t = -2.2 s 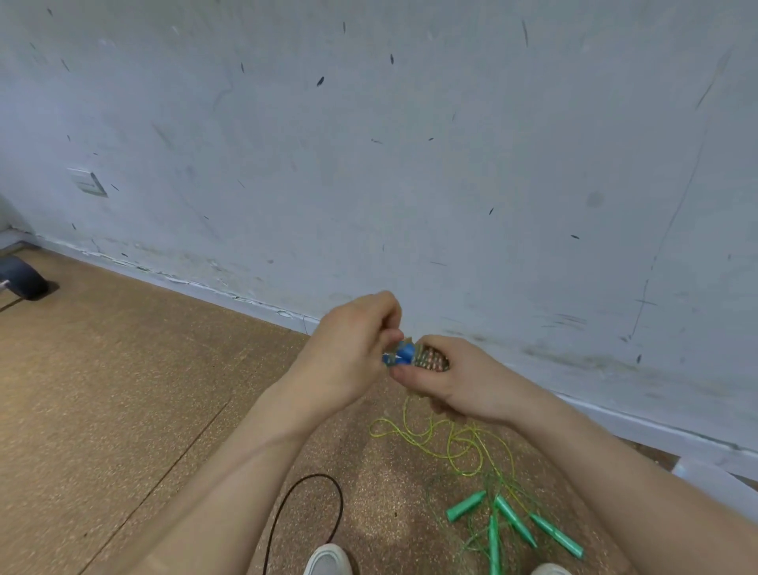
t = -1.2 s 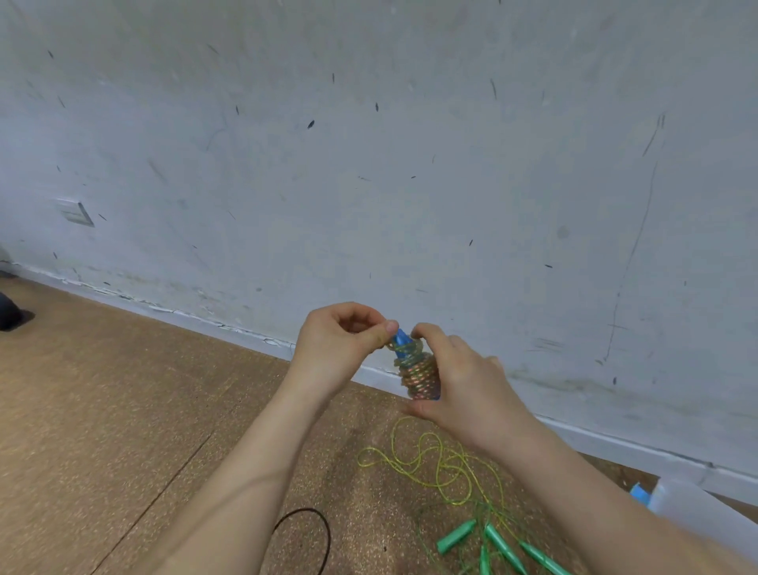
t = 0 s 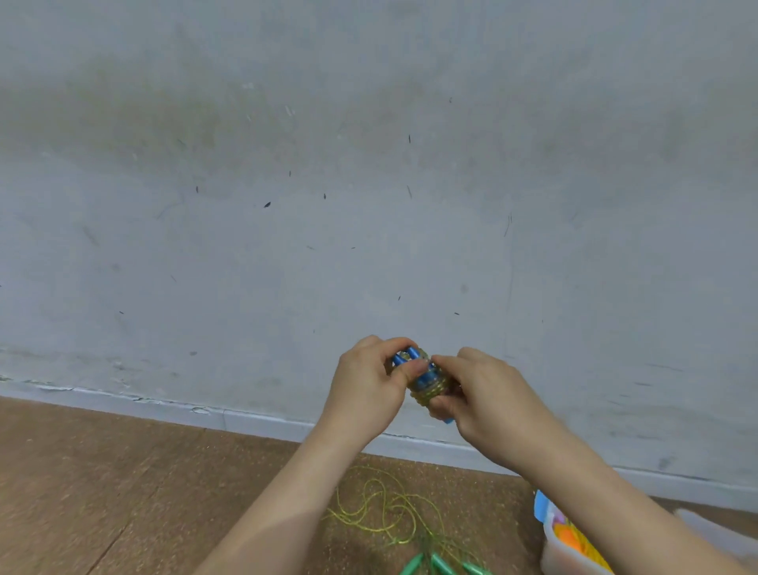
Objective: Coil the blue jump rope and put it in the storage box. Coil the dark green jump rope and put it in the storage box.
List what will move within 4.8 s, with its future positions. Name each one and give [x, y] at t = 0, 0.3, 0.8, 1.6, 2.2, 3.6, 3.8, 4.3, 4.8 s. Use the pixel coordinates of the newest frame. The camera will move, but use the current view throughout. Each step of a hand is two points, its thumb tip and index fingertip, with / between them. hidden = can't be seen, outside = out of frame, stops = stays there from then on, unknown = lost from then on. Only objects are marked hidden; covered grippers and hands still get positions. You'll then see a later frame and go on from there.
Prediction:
blue-handled jump rope: [425, 378] [528, 392] [641, 461] [596, 510] [584, 496] hidden hidden hidden hidden
dark green jump rope: [417, 563] [417, 563] [417, 563] [417, 563] [417, 563] [389, 347] [383, 304] [370, 350] [360, 377]
left hand: [418, 356]/[420, 345] [514, 370]/[511, 367] [614, 452]/[608, 448] [580, 510]/[591, 494] [567, 501]/[582, 496] [362, 309]/[369, 304] [350, 320]/[318, 317] [346, 349]/[358, 365] [298, 375]/[288, 396]
right hand: [429, 392]/[426, 375] [540, 417]/[530, 374] [663, 470]/[652, 449] [613, 552]/[602, 521] [597, 503]/[592, 501] [439, 388]/[437, 393] [426, 335]/[418, 342] [419, 329]/[412, 334] [440, 356]/[430, 357]

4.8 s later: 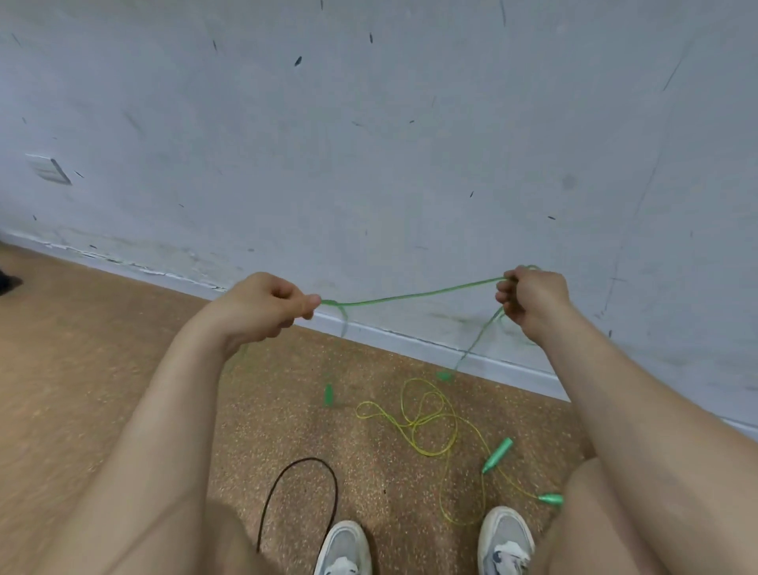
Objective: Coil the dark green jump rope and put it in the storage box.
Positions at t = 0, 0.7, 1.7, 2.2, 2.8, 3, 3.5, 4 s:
dark green jump rope: [409, 295] [346, 298] [422, 370] [325, 320] [434, 360] [392, 377] [389, 333] [404, 307]
left hand: [321, 296]/[310, 319] [325, 219]/[349, 226] [421, 326]/[427, 349] [285, 247]/[299, 254] [367, 318]/[374, 323] [416, 318]/[400, 302] [374, 289]/[389, 267] [386, 271]/[383, 292]
right hand: [518, 277]/[503, 278] [335, 370]/[326, 343] [422, 260]/[419, 253] [374, 433]/[376, 441] [419, 293]/[411, 312] [393, 278]/[383, 307] [374, 323]/[365, 334] [398, 316]/[398, 336]

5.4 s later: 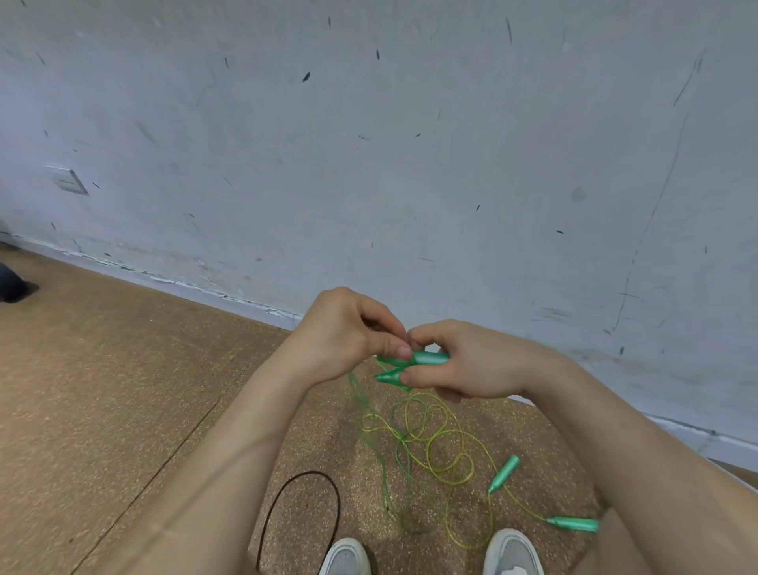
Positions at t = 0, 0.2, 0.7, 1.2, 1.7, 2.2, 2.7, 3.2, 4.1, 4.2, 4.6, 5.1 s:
dark green jump rope: [406, 366] [403, 365] [448, 285] [442, 338] [419, 349] [428, 344] [447, 297] [449, 341] [424, 370] [422, 366] [409, 317] [434, 263]
left hand: [409, 354]/[409, 341] [405, 338]/[407, 337] [432, 317]/[434, 334] [423, 343]/[423, 346] [420, 351]/[425, 328] [420, 326]/[419, 320] [438, 354]/[431, 349] [450, 344]/[428, 350] [419, 327]/[418, 329] [410, 320]/[416, 324] [396, 307]/[405, 312] [431, 301]/[435, 305]
right hand: [396, 376]/[410, 370] [396, 375]/[410, 371] [442, 292]/[454, 294] [438, 355]/[454, 336] [416, 346]/[445, 345] [426, 292]/[455, 325] [478, 254]/[488, 293] [445, 284]/[482, 321] [413, 322]/[460, 336] [410, 308]/[453, 335] [425, 280]/[418, 299] [460, 256]/[452, 257]

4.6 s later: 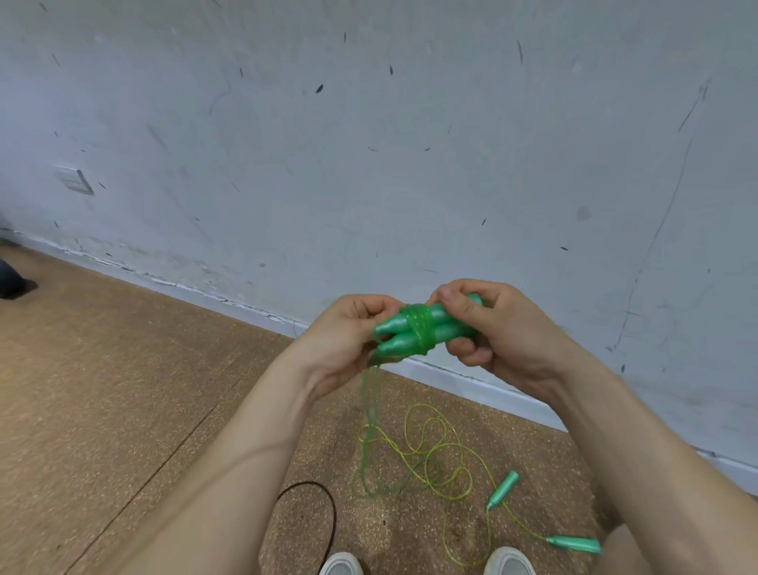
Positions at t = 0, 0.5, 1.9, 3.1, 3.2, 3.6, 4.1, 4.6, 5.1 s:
dark green jump rope: [419, 330] [444, 277] [420, 345] [442, 315] [447, 315] [434, 351] [433, 347] [422, 282] [437, 308]
left hand: [405, 319]/[416, 324] [441, 314]/[445, 317] [408, 324]/[410, 334] [434, 331]/[419, 328] [440, 337]/[431, 334] [432, 323]/[410, 342] [407, 315]/[421, 325] [432, 312]/[442, 320] [416, 344]/[420, 340]
right hand: [438, 294]/[429, 311] [470, 270]/[462, 271] [438, 299]/[417, 298] [442, 302]/[436, 289] [445, 300]/[440, 285] [440, 308]/[419, 288] [445, 302]/[420, 296] [445, 281]/[449, 269] [449, 296]/[460, 290]

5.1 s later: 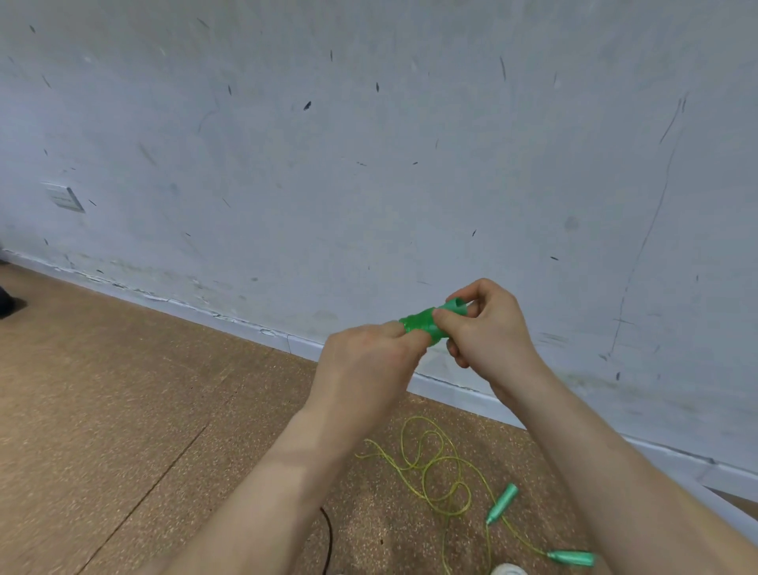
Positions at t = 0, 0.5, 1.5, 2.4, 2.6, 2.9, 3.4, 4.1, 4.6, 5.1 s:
dark green jump rope: [426, 324] [418, 370] [407, 297] [401, 373] [402, 380] [395, 379] [416, 308] [408, 371] [401, 371] [425, 325]
left hand: [406, 361]/[410, 357] [416, 334]/[405, 346] [417, 333]/[426, 335] [405, 338]/[402, 344] [391, 346]/[393, 342] [389, 341]/[397, 343] [426, 345]/[434, 371] [408, 338]/[385, 344] [397, 332]/[396, 351] [413, 381]/[399, 389]
right hand: [438, 311]/[449, 304] [420, 331]/[403, 313] [428, 305]/[436, 293] [413, 337]/[399, 323] [409, 342]/[388, 332] [412, 338]/[390, 331] [443, 300]/[435, 292] [418, 331]/[397, 325] [420, 336]/[401, 328] [449, 304]/[443, 296]

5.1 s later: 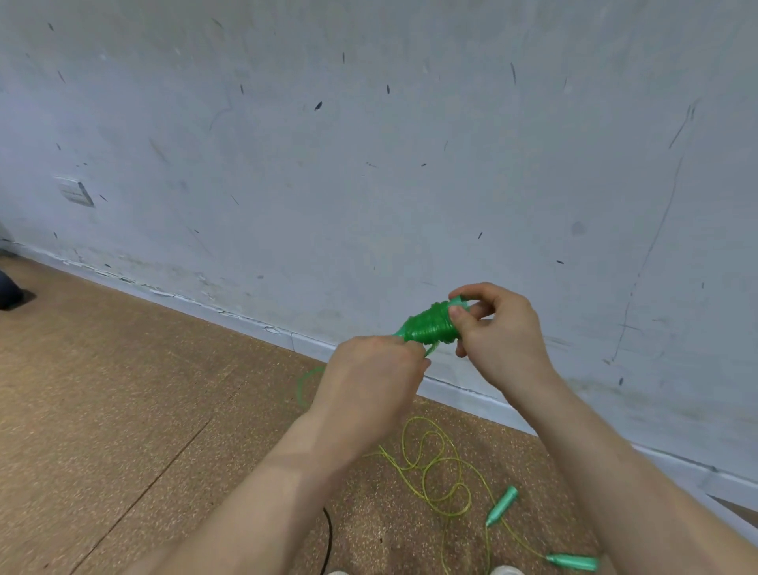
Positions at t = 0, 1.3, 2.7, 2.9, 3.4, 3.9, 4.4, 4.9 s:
dark green jump rope: [431, 324] [423, 303] [421, 337] [417, 335] [412, 336] [415, 320] [406, 319] [411, 337]
left hand: [418, 379]/[404, 386] [391, 325]/[415, 331] [376, 315]/[380, 316] [383, 316]/[386, 317] [392, 337]/[385, 340] [398, 334]/[392, 309] [362, 295]/[362, 288] [346, 275]/[341, 276]
right hand: [455, 304]/[449, 296] [452, 304]/[443, 293] [419, 315]/[388, 313] [408, 318]/[394, 315] [387, 341]/[393, 328] [398, 325]/[405, 314] [387, 327]/[395, 307] [409, 344]/[398, 313]

